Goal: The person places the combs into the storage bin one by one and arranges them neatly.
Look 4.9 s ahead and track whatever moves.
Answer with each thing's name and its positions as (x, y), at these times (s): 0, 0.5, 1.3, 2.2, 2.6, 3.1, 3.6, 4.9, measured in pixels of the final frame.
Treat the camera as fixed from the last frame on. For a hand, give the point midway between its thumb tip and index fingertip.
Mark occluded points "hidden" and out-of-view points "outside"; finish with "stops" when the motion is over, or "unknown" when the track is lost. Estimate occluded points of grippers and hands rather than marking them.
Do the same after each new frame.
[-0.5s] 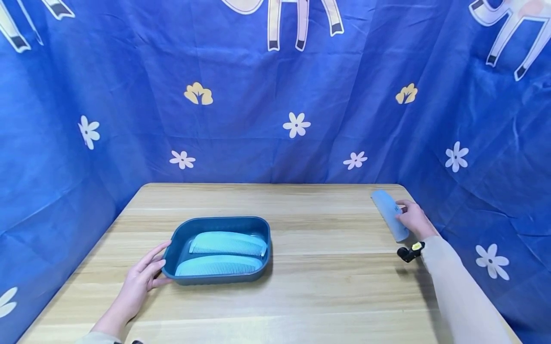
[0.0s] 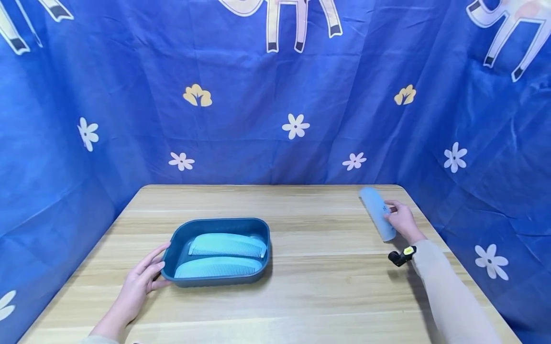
light blue plastic comb: (377, 213) (364, 214) (346, 217) (327, 220) (321, 222) (313, 223) (302, 222) (254, 229)
right hand: (373, 209) (359, 210) (339, 212) (321, 216) (314, 218) (307, 217) (296, 218) (248, 225)

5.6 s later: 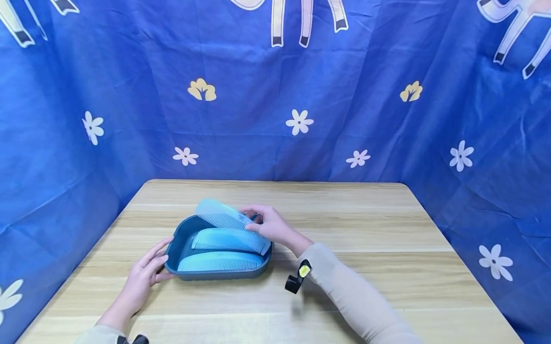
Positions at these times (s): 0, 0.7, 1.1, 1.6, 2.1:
light blue plastic comb: (233, 225) (225, 242) (220, 254) (219, 260) (219, 260)
right hand: (226, 220) (217, 240) (212, 248) (213, 244) (217, 237)

